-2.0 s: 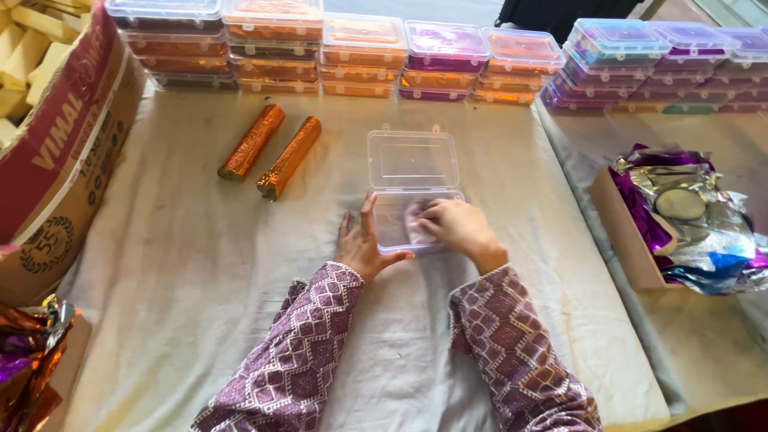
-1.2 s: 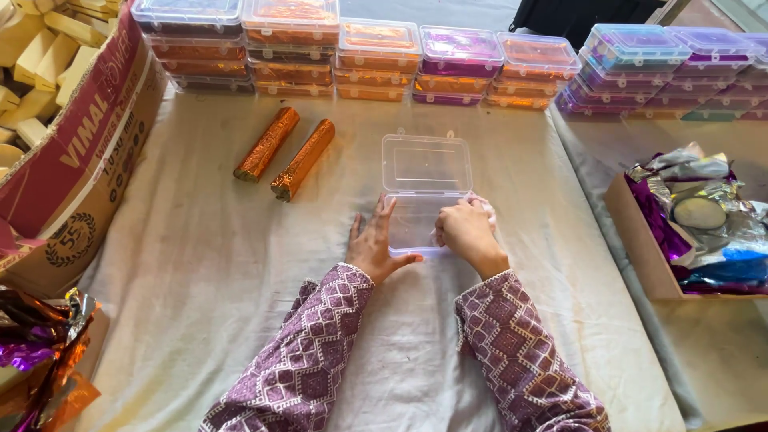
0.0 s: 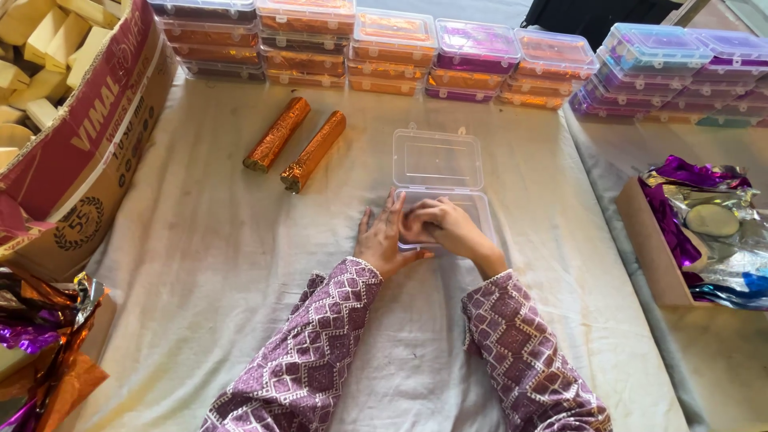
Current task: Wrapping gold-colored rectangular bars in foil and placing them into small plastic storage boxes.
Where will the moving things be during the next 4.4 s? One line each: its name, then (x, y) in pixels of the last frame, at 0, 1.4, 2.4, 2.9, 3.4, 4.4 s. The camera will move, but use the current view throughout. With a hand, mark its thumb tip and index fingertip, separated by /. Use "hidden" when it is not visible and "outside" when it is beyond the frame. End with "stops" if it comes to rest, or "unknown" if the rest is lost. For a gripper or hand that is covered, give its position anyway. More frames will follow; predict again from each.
pale pink cloth: (415, 224) hidden (411, 225) (454, 220) stops
left hand: (429, 258)/(399, 191) (431, 257)/(400, 191) (429, 256)/(399, 190) (415, 239)/(380, 160) (28, 190)/outside (442, 255)/(396, 180)
right hand: (425, 230)/(411, 216) (464, 214)/(467, 217) (418, 228)/(411, 218) (465, 218)/(461, 213) stops

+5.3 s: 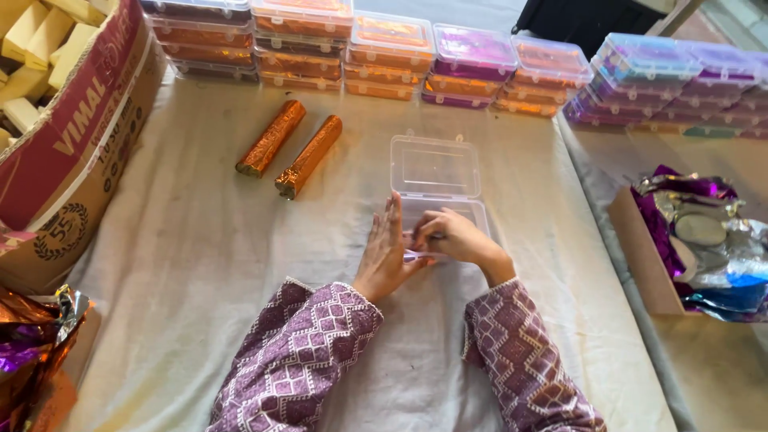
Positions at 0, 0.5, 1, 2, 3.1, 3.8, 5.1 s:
pale pink cloth: (415, 246) (410, 237) (451, 223) (418, 237) (440, 239) (445, 229) (411, 235)
right hand: (427, 248)/(422, 249) (410, 243)/(403, 238) (454, 225)/(453, 223) (407, 244)/(406, 229) (441, 244)/(435, 242) (456, 223)/(464, 230) (408, 231)/(403, 219)

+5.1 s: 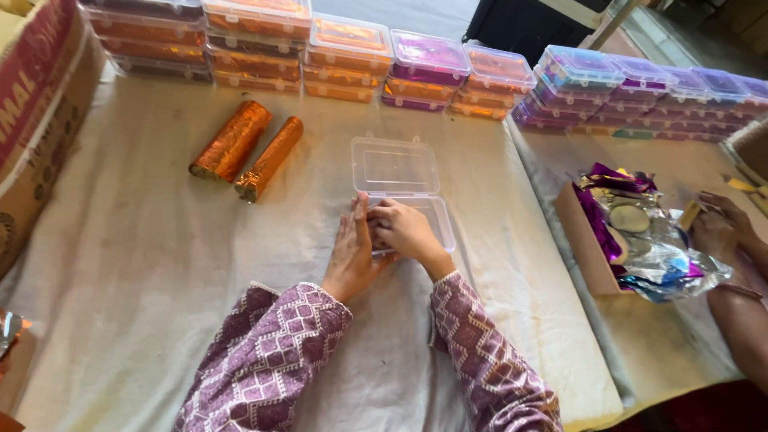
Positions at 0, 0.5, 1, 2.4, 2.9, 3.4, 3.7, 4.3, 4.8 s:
pale pink cloth: (378, 230) (391, 206) (377, 205) (92, 252) stops
orange foil-wrapped bar: (269, 158) (269, 158) (269, 158) (269, 158) (297, 142) (389, 175) (396, 188) (419, 189) (413, 188)
left hand: (398, 258)/(360, 196) (396, 259)/(358, 195) (373, 206)/(354, 174) (265, 151)/(258, 132) (274, 165)/(252, 128) (372, 186)/(333, 164) (386, 196)/(350, 174) (416, 199)/(382, 178) (414, 206)/(402, 179)
right hand: (374, 227)/(369, 215) (401, 219)/(398, 207) (408, 235)/(408, 212) (376, 240)/(380, 237) (383, 237)/(387, 235) (410, 206)/(385, 210) (405, 205)/(393, 204) (431, 191)/(405, 184) (429, 192)/(406, 187)

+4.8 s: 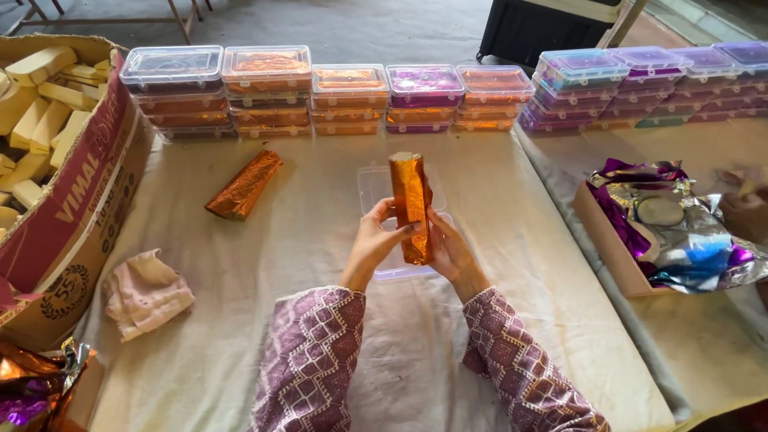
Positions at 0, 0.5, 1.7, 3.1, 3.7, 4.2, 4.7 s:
clear plastic box with hinged lid: (394, 221) (394, 221) (394, 221) (394, 221) (394, 221) (399, 217) (401, 202)
orange foil-wrapped bar: (412, 208) (401, 217) (415, 236) (414, 253) (414, 253) (400, 255) (393, 235)
orange foil-wrapped bar: (245, 185) (245, 185) (245, 185) (245, 185) (245, 185) (243, 177) (303, 224)
left hand: (419, 224)/(407, 200) (414, 234)/(398, 202) (401, 248)/(391, 231) (368, 226)/(356, 208) (253, 192)/(237, 184) (242, 194)/(235, 192) (294, 251)/(282, 245)
right hand: (435, 209)/(413, 207) (424, 212)/(411, 211) (426, 252)/(422, 230) (448, 202)/(446, 198) (450, 196)/(446, 189) (423, 274)/(414, 258) (407, 250)/(406, 244)

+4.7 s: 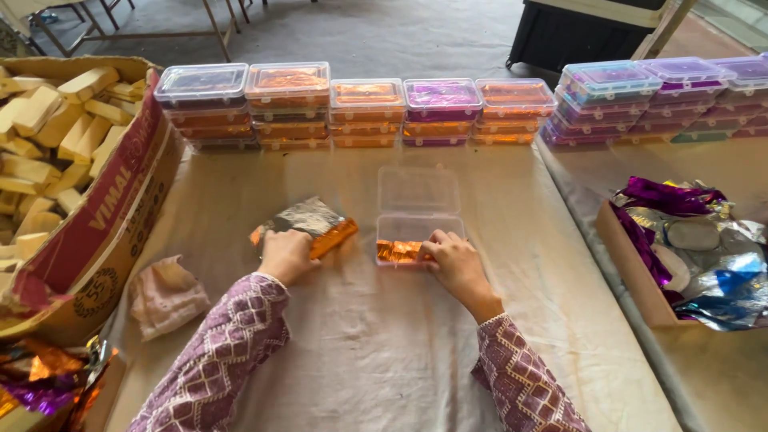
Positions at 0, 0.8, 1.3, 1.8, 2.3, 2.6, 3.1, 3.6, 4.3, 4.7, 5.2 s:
orange foil-wrapped bar: (410, 251) (431, 243) stops
orange foil-wrapped bar: (322, 238) (348, 308) (370, 326) (359, 313) (348, 315) (348, 311) (347, 310) (370, 303) (380, 299) (387, 302) (382, 277)
left hand: (315, 262)/(303, 255) (340, 311)/(337, 293) (368, 327)/(361, 304) (363, 312)/(359, 286) (362, 311)/(358, 292) (366, 296)/(362, 280) (377, 291)/(366, 286) (380, 317)/(376, 285) (374, 314)/(377, 282) (375, 316)/(381, 279) (344, 286)/(343, 254)
right hand: (424, 265)/(424, 259) (380, 309)/(368, 285) (405, 320)/(393, 296) (395, 305)/(398, 276) (391, 310)/(383, 286) (388, 321)/(381, 292) (388, 321)/(378, 291) (390, 320)/(385, 291) (395, 313)/(387, 285) (393, 312)/(392, 280) (433, 276)/(422, 254)

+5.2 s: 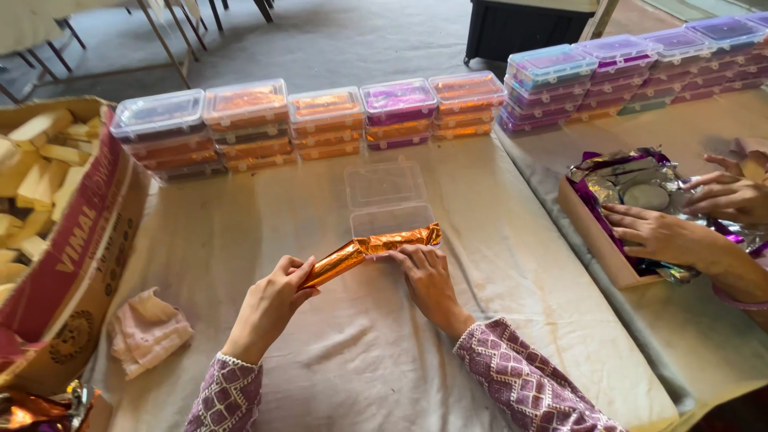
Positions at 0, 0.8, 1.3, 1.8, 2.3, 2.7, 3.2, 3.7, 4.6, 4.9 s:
clear plastic box with hinged lid: (390, 209) (396, 228) (382, 249) (384, 246) (381, 246) (381, 244) (380, 244) (383, 245) stops
orange foil-wrapped bar: (402, 240) (392, 261) (381, 288) (390, 284) stops
orange foil-wrapped bar: (330, 266) (382, 217) (380, 227) (401, 249) (397, 258) (396, 258) (399, 260) (397, 260) (387, 264) (387, 264)
left hand: (317, 290)/(313, 259) (368, 233)/(369, 209) (367, 242)/(366, 221) (390, 255)/(395, 238) (389, 256)/(385, 236) (388, 252)/(381, 247) (385, 261)/(386, 261) (375, 258)/(376, 256) (353, 273)/(335, 231) (348, 258)/(334, 225)
right hand: (405, 270)/(391, 250) (404, 286)/(395, 282) (407, 302)/(403, 299) (439, 244)/(448, 226) (424, 249)/(424, 230) (422, 248)/(418, 238) (423, 251)/(417, 242) (420, 255)/(417, 247) (426, 251)/(421, 247) (436, 269)/(421, 241)

